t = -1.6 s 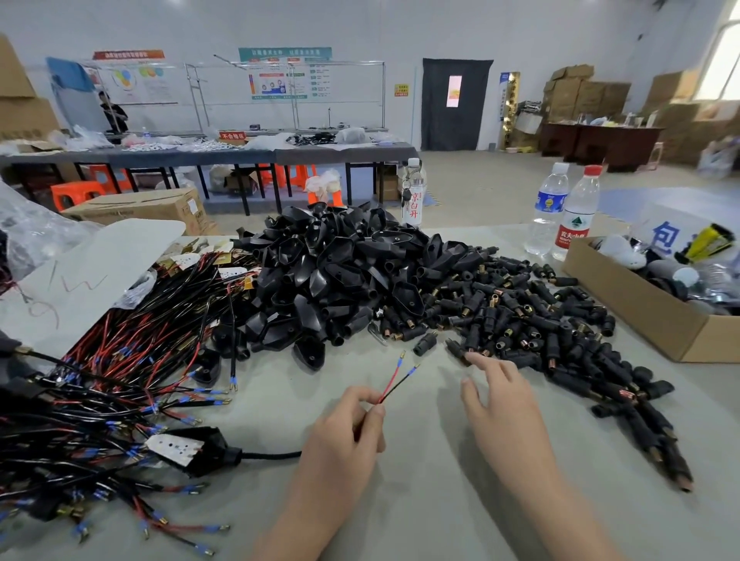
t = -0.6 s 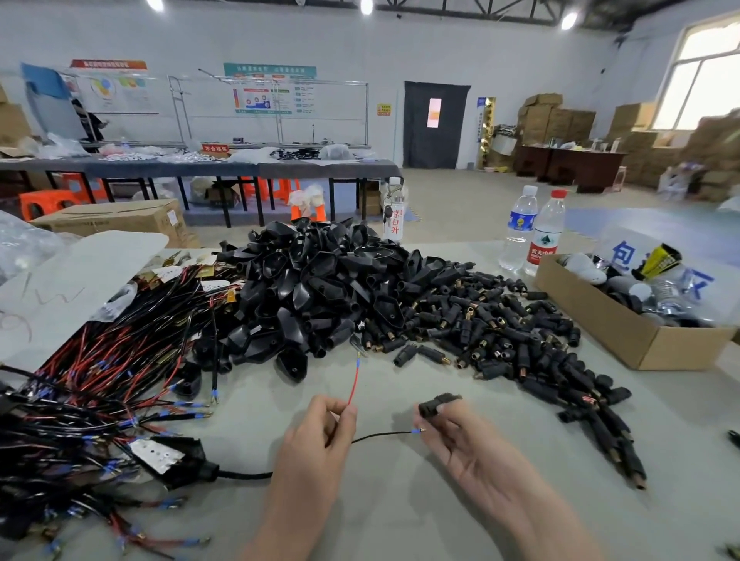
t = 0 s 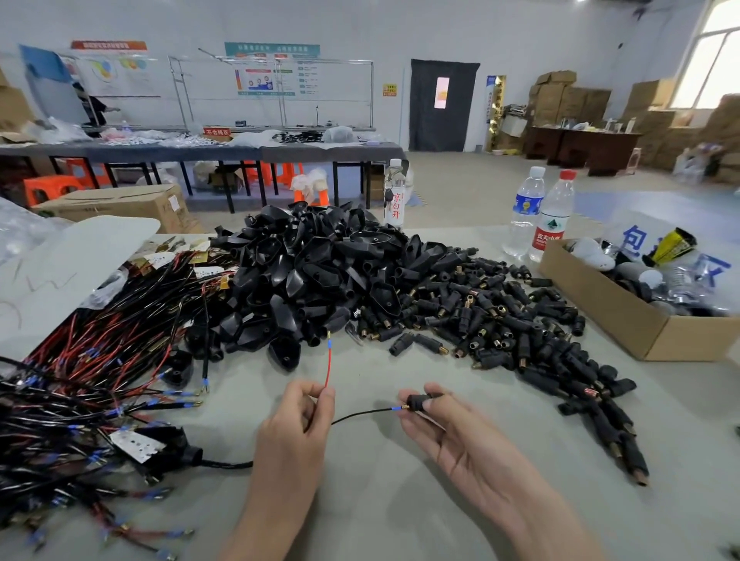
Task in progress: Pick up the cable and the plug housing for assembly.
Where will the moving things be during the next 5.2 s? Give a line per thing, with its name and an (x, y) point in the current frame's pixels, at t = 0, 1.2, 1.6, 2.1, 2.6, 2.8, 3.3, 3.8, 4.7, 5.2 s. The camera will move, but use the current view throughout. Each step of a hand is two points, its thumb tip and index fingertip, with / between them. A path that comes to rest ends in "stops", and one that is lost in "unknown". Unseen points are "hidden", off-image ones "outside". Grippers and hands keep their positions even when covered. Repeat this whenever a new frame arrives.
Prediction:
red and black cable with black lamp housing: (231, 465) (244, 451) (244, 462) (243, 463) (240, 465) (240, 465) (242, 464) (244, 471) (242, 463) (243, 465)
black cylindrical plug with brass tip: (421, 403) (402, 410) (406, 406) (406, 407) (399, 406) (397, 408) (393, 410) (394, 409) (381, 404) (380, 400)
left hand: (332, 393)/(327, 401) (348, 392)/(333, 424) (336, 397)/(326, 422) (343, 398)/(332, 424) (340, 388)/(334, 415) (338, 389)/(331, 415) (353, 395)/(360, 409) (355, 394)/(361, 421) (353, 402)/(353, 412) (347, 400)/(354, 411)
right hand: (422, 412)/(420, 389) (418, 386)/(379, 391) (422, 383)/(383, 387) (424, 382)/(383, 386) (420, 382)/(378, 385) (416, 384)/(376, 385) (418, 381)/(371, 384) (420, 381)/(373, 381) (419, 381)/(384, 387) (419, 382)/(382, 388)

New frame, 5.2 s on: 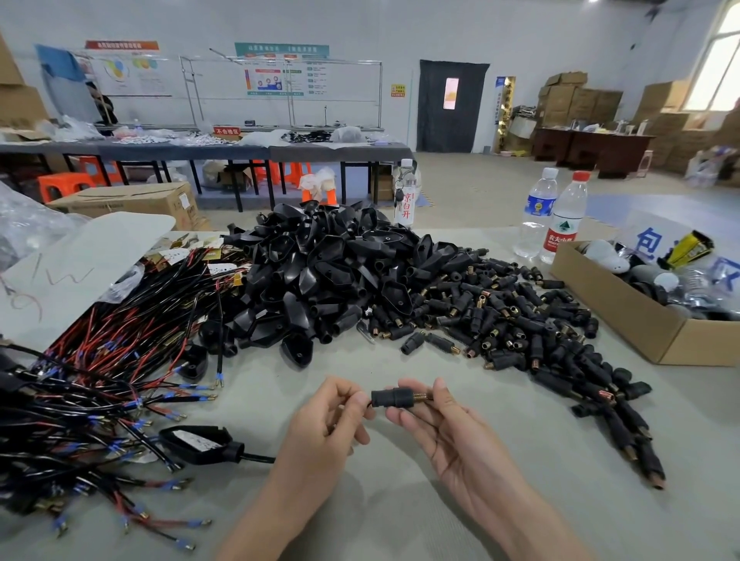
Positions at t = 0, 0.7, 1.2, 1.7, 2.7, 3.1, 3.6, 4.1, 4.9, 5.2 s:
red and black cable with black lamp housing: (260, 458) (261, 461) (257, 452) (256, 450) (309, 433) (313, 428) (335, 417) (354, 414) (365, 416) (368, 422)
black cylindrical plug with brass tip: (394, 398) (395, 398) (405, 395) (398, 392) (409, 391) (410, 398) (411, 402) (402, 403) (397, 408) (399, 412)
left hand: (362, 396)/(369, 408) (365, 399)/(370, 406) (363, 404)/(365, 401) (364, 405)/(367, 408) (372, 413)/(373, 408) (375, 411)/(378, 409) (370, 415)/(368, 411) (371, 410)/(364, 413) (371, 413)/(364, 418) (385, 423)/(380, 401)
right hand: (434, 380)/(397, 386) (439, 375)/(396, 387) (442, 381)/(418, 390) (435, 389)/(410, 387) (460, 375)/(444, 370) (431, 394)/(413, 382) (430, 393)/(412, 382) (424, 397)/(407, 378) (415, 394)/(392, 385) (421, 390)/(392, 385)

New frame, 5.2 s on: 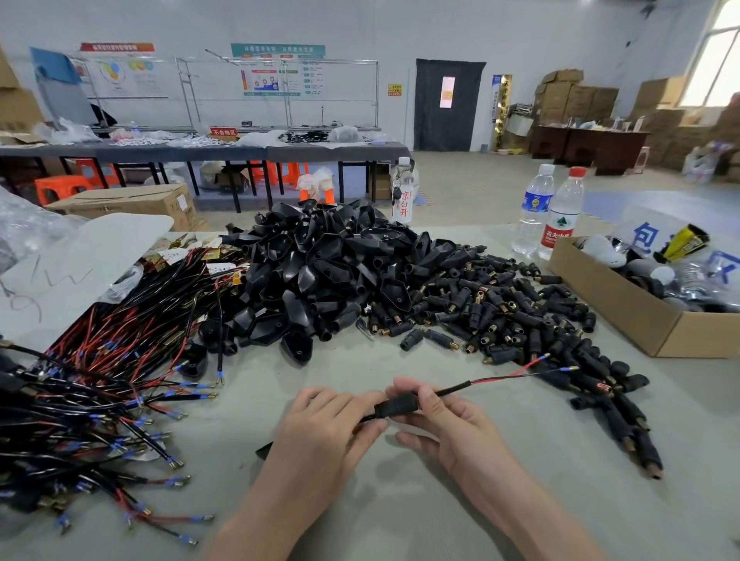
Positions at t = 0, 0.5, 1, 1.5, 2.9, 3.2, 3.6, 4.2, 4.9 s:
red and black cable with black lamp housing: (368, 416) (367, 410) (379, 398) (372, 417) (374, 417) (375, 414) (372, 416) (366, 420) (361, 423)
black cylindrical plug with brass tip: (399, 406) (386, 403) (368, 400) (401, 408) (407, 400) (408, 402) (407, 408) (408, 408) (396, 416)
left hand: (385, 418)/(380, 396) (373, 418)/(374, 405) (355, 417)/(355, 408) (376, 425)/(373, 400) (383, 431)/(387, 408) (380, 429)/(387, 409) (378, 428)/(385, 409) (376, 427)/(382, 411) (373, 429)/(379, 413)
right hand: (420, 384)/(392, 380) (438, 373)/(408, 373) (514, 354)/(483, 355) (422, 399)/(412, 394) (424, 409)/(417, 375) (426, 416)/(416, 376) (425, 421)/(413, 374) (425, 418)/(413, 372) (410, 426)/(391, 393)

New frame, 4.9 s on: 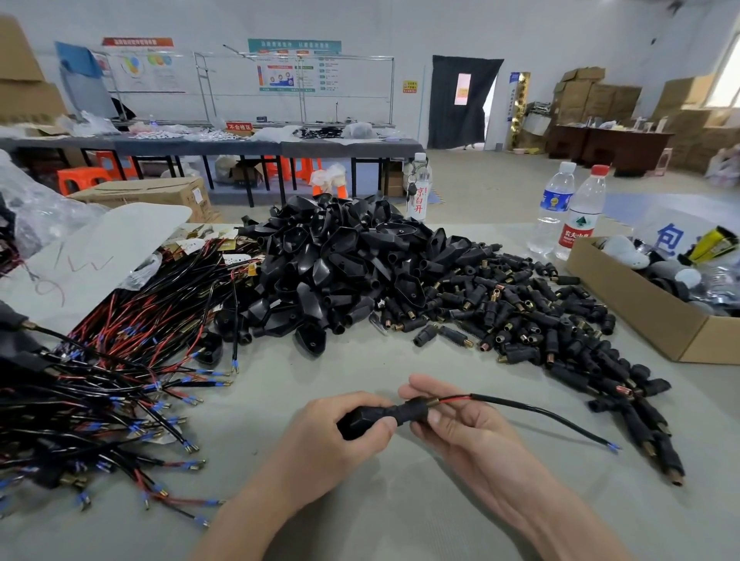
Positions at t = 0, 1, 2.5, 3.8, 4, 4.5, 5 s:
red and black cable with black lamp housing: (376, 416) (375, 408) (343, 401) hidden hidden hidden hidden
black cylindrical plug with brass tip: (412, 411) (403, 400) (348, 400) hidden hidden hidden hidden
red and black cable with LED board: hidden hidden hidden hidden hidden (174, 226) (231, 273)
left hand: (388, 423)/(394, 407) (397, 412)/(387, 404) (359, 412)/(352, 398) (188, 262)/(193, 265) (187, 272)/(187, 273) (189, 183)/(189, 190) (223, 260)/(237, 267)
right hand: (426, 421)/(407, 387) (430, 394)/(418, 385) (401, 409)/(392, 392) (269, 297)/(259, 290) (293, 283)/(278, 278) (318, 289)/(302, 282) (386, 308)/(365, 312)

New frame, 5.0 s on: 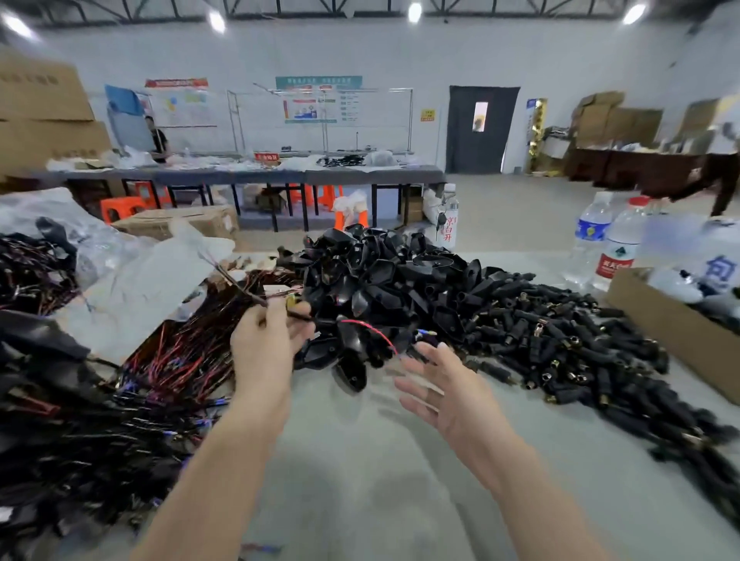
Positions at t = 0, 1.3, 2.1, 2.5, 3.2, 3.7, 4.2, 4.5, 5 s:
red and black cable with LED board: (283, 310) (329, 475) (296, 473) (325, 483) (337, 478) (338, 483) (340, 481) stops
black teardrop plastic housing: (350, 371) (350, 371) (347, 384) (475, 424) (451, 424) (455, 421) (449, 421) (447, 423) (421, 449)
left hand: (276, 298)/(289, 304) (423, 447)/(423, 436) (353, 403)/(366, 399) (413, 437)/(405, 447) (421, 443)/(427, 427) (426, 438)/(431, 442) (431, 447)/(437, 442) (432, 442)/(441, 437) (441, 448)/(441, 425)
right hand: (433, 346)/(411, 349) (466, 412)/(459, 398) (369, 404)/(360, 408) (461, 446)/(451, 417) (460, 413)/(436, 402) (458, 437)/(443, 392) (451, 443)/(442, 399) (451, 446)/(441, 405) (455, 422)/(423, 423)

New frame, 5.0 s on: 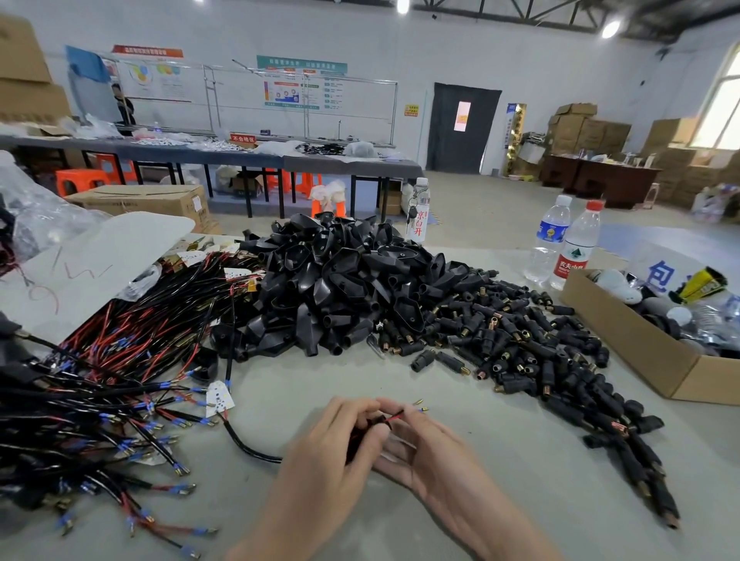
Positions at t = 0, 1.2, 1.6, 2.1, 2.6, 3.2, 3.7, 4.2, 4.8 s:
red and black cable with LED board: (284, 460) (379, 434) (393, 425) (430, 410) (457, 404) (478, 413) (473, 407) (437, 388) (402, 390)
black teardrop plastic housing: (365, 433) (413, 431) (381, 442) (382, 436) (377, 434) (375, 440) (368, 427) (343, 422) (293, 406)
left hand: (385, 432)/(388, 410) (344, 429)/(347, 426) (350, 427)/(348, 438) (341, 419)/(339, 403) (346, 422)/(353, 418) (347, 447)/(363, 403) (368, 448)/(372, 407) (342, 437)/(341, 405) (352, 423)/(352, 393)
right hand: (403, 408)/(372, 409) (500, 399)/(484, 399) (422, 414)/(420, 403) (437, 408)/(429, 401) (426, 406)/(427, 397) (421, 415)/(425, 407) (419, 407)/(423, 397) (474, 395)/(463, 394) (471, 381)/(454, 376)

